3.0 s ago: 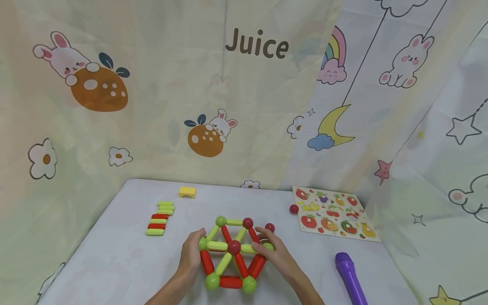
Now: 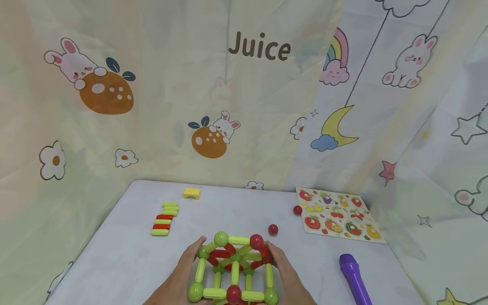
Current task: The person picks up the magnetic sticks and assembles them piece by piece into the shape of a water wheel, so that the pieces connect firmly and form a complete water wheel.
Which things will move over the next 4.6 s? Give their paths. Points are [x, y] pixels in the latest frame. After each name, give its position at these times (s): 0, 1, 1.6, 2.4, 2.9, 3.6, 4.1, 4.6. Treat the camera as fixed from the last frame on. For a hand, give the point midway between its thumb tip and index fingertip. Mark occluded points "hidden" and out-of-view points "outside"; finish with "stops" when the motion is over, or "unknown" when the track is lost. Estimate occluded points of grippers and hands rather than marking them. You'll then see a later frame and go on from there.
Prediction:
red and green magnetic wheel structure: [235, 269] [237, 233] stops
green magnetic stick: [160, 232] [160, 232] [162, 234] [164, 237] [178, 241] [203, 228] [229, 237] [230, 238]
left hand: [212, 268] [219, 229] [192, 226] [163, 238] [180, 246] [206, 232] [233, 238] [210, 220]
right hand: [262, 267] [259, 231] [292, 214] [280, 231] [275, 231] stops

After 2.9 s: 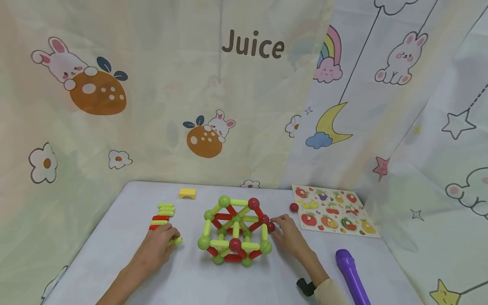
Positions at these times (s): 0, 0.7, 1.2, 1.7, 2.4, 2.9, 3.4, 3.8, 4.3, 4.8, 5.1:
green magnetic stick: [175, 241] [200, 228] [226, 237] stops
red magnetic stick: [154, 228] [154, 228] [154, 228] [154, 228] [162, 230] [212, 220] [222, 215] stops
green magnetic stick: [159, 223] [159, 223] [159, 223] [159, 223] [159, 223] [159, 223] [159, 223] [159, 223] [162, 224] [165, 236] [200, 231]
left hand: [177, 247] [203, 232] [230, 237] [207, 219] [158, 237] [212, 221] [220, 216] [210, 212] [158, 228] [163, 239] [201, 237]

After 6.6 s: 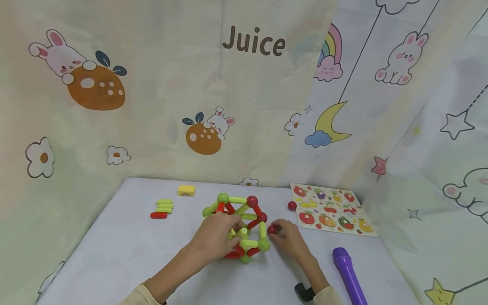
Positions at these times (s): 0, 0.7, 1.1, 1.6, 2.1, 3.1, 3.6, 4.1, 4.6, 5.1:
red magnetic stick: [159, 215] [159, 215] [160, 216] [162, 216] [216, 221] [253, 215] stops
red magnetic ball: [272, 230] [276, 225] [276, 233] [275, 236] [275, 235] [274, 236] [268, 229] [250, 229] stops
left hand: [245, 237] [242, 239] [190, 210] [155, 220] [220, 222] [252, 221] [233, 210] [196, 236] [201, 245] [251, 206]
right hand: [272, 233] [277, 228] [276, 236] [274, 239] [274, 238] [274, 238] [270, 229] [253, 230] [257, 232] [277, 263]

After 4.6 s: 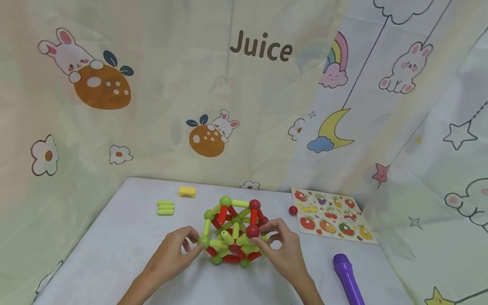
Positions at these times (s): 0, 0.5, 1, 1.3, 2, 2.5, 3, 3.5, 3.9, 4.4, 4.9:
red magnetic ball: [293, 210] [293, 210] [293, 210] [295, 212] [304, 221] [234, 219] [218, 229] stops
left hand: [203, 247] [255, 210] [300, 206] [301, 213] [309, 225] [242, 225] [222, 233] [223, 233] [223, 233] [220, 235] [194, 219]
right hand: [259, 236] [278, 267] [284, 281] [289, 284] [287, 283] [275, 277] [272, 267] [271, 252] [262, 244] [249, 233] [255, 233]

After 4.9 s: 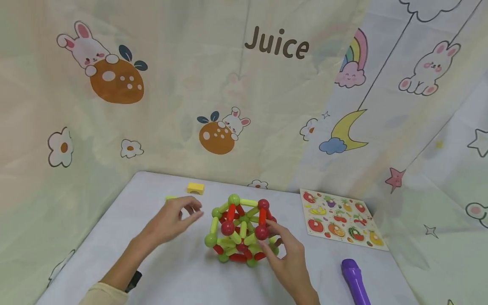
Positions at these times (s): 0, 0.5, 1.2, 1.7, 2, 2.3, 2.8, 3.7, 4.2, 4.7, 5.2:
green magnetic stick: [175, 208] [177, 208] [214, 231] [215, 233] [216, 235] stops
green magnetic stick: [174, 203] [174, 203] [174, 203] [174, 203] [174, 203] [174, 203] [178, 204] [249, 223] [253, 230] [252, 232] [248, 231]
left hand: [202, 216] [174, 209] [217, 235] [220, 236] [224, 238] [212, 225] [178, 207] [252, 227] [256, 235] [254, 237] [182, 198]
right hand: [264, 233] [286, 243] [287, 248] [283, 249] [282, 248] [283, 250] [279, 253] [284, 259] [284, 258] [278, 256] [282, 258]

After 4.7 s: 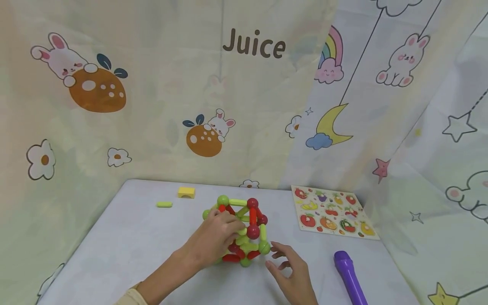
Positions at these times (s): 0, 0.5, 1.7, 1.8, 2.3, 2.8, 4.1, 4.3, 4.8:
green magnetic stick: [164, 204] [165, 206] [234, 229] [238, 238] [259, 253] [264, 239] [259, 242] stops
left hand: [243, 236] [171, 203] [231, 236] [238, 243] [257, 257] [225, 236] stops
right hand: [270, 254] [274, 256] [277, 258] [272, 257] [263, 252] [268, 243] [258, 245] stops

